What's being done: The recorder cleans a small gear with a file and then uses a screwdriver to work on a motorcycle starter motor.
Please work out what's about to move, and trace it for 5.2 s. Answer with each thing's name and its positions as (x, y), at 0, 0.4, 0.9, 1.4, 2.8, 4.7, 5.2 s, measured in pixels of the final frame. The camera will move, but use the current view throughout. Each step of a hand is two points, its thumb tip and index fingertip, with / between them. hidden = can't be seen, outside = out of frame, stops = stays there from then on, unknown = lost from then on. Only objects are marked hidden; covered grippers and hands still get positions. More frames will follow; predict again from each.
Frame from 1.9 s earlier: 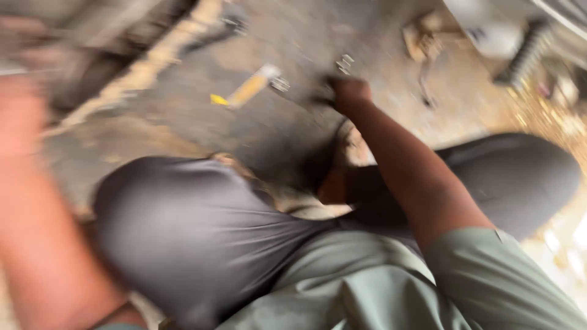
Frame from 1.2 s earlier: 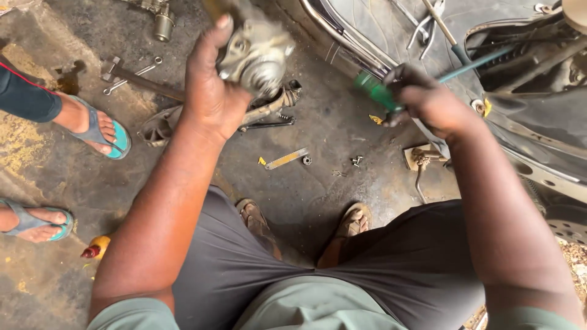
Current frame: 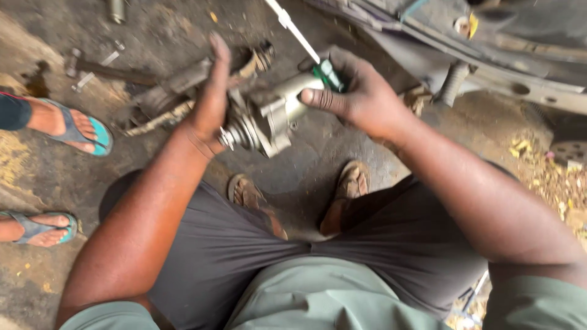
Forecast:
metal starter motor: (273, 110) (268, 90) (249, 89) (207, 72) (225, 72) hidden hidden
green-handled screwdriver: (319, 64) (310, 73) (285, 85) (268, 91) (277, 69) hidden hidden
left hand: (212, 47)/(266, 77) (192, 50)/(219, 49) (236, 57)/(231, 43) (178, 50)/(175, 29) (193, 45)/(196, 46) unknown
right hand: (307, 101)/(308, 73) (286, 101)/(298, 94) (275, 94)/(284, 82) (270, 102)/(264, 83) (282, 77)/(276, 44) unknown

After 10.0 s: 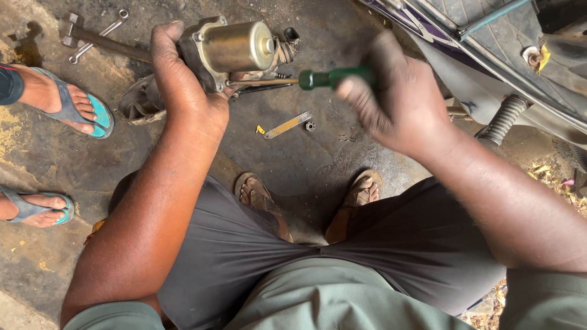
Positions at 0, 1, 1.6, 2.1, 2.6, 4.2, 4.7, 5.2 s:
metal starter motor: (227, 51) (227, 53) (227, 50) (227, 49) (229, 50) (220, 75) (215, 77) (209, 78)
green-handled screwdriver: (302, 81) (302, 80) (304, 76) (305, 73) (306, 85) (299, 112) (315, 97) (328, 106)
left hand: (174, 31)/(192, 24) (174, 30)/(193, 24) (175, 30)/(194, 22) (173, 27)/(190, 21) (174, 28)/(197, 23) (177, 47)/(194, 29) unknown
right hand: (333, 92)/(351, 75) (343, 91)/(360, 18) (338, 88)/(358, 28) (341, 91)/(351, 47) (342, 93)/(342, 76) (310, 128)/(305, 100) (311, 129)/(291, 97) (310, 102)/(288, 110)

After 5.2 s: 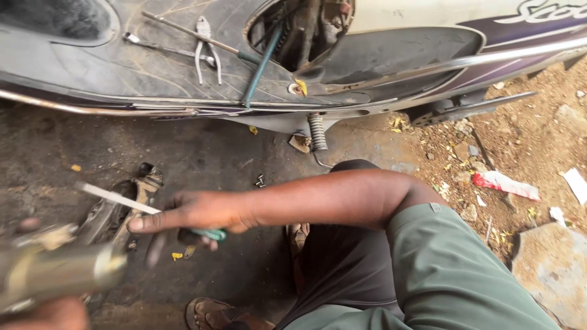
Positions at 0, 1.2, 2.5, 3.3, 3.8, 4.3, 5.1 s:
metal starter motor: (50, 273) (91, 245) (100, 234) (121, 231) (100, 230) stops
green-handled screwdriver: (170, 216) (169, 207) (166, 238) (160, 226) (150, 201) (123, 208) (129, 205)
left hand: outside (30, 228)/(36, 223) (3, 236)/(34, 216) (54, 221)/(78, 216) outside/(50, 215) (2, 240)/(43, 218) (5, 239)/(36, 223)
right hand: (143, 231)/(143, 242) (170, 225)/(157, 201) (168, 247)/(165, 240) (179, 233)/(152, 221) (177, 172)/(190, 178) (153, 202)/(148, 171) (168, 199)/(149, 160)

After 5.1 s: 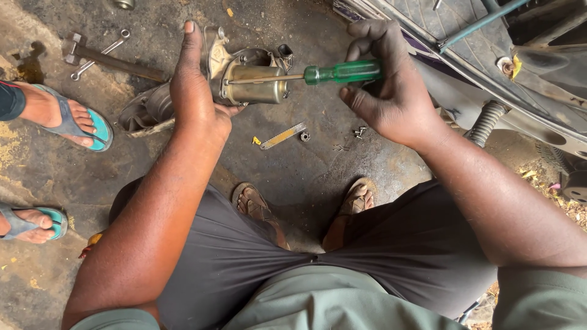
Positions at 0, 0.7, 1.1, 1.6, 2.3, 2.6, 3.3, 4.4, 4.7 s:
metal starter motor: (243, 82) (248, 80) (253, 77) (256, 82) (255, 82) (271, 78) (271, 85) (258, 85) (276, 99)
green-handled screwdriver: (306, 76) (312, 76) (318, 65) (321, 66) (321, 71) (331, 59) (331, 64) (329, 105) (332, 125)
left hand: (188, 34)/(198, 39) (217, 37)/(215, 41) (230, 52)/(235, 48) (235, 55)/(243, 54) (233, 56)/(240, 54) (244, 56)/(253, 59) (249, 61)/(252, 62) (240, 61)/(231, 58) (264, 71)/(247, 60)
right hand: (339, 95)/(358, 45) (354, 67)/(356, 43) (352, 85)/(378, 17) (358, 63)/(367, 12) (350, 72)/(364, 35) (367, 33)/(389, 13) (363, 74)/(382, 6) (355, 120)/(345, 107) (346, 134)/(341, 113)

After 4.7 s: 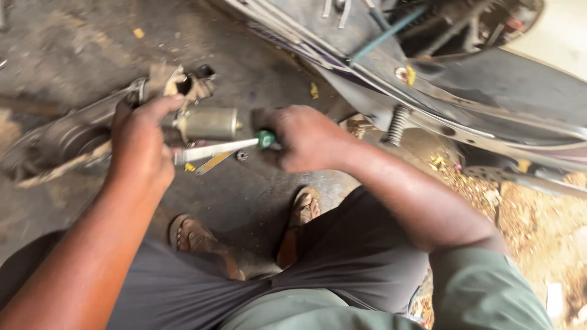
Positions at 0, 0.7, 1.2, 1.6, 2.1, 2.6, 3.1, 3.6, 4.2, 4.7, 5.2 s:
metal starter motor: (197, 123) (202, 123) (186, 126) (136, 101) (157, 97) (167, 102) stops
green-handled screwdriver: (259, 140) (227, 138) (323, 13) (257, 70) (238, 112) (242, 116) (235, 102) (236, 103) (239, 101) (236, 100) (254, 89)
left hand: (176, 97)/(157, 87) (202, 110)/(185, 99) (162, 100)/(158, 92) (87, 81)/(98, 69) (105, 78)/(125, 70) (120, 85)/(135, 75) (116, 84)/(135, 74) (119, 84)/(139, 77) stops
right hand: (274, 148)/(265, 128) (233, 150)/(227, 121) (306, 8)/(315, 20) (277, 80)/(274, 58) (258, 118)/(256, 106) (260, 107)/(264, 99) (264, 99)/(273, 61) (264, 103)/(268, 52) (267, 91)/(276, 57) (266, 104)/(271, 56) (281, 78)/(291, 61)

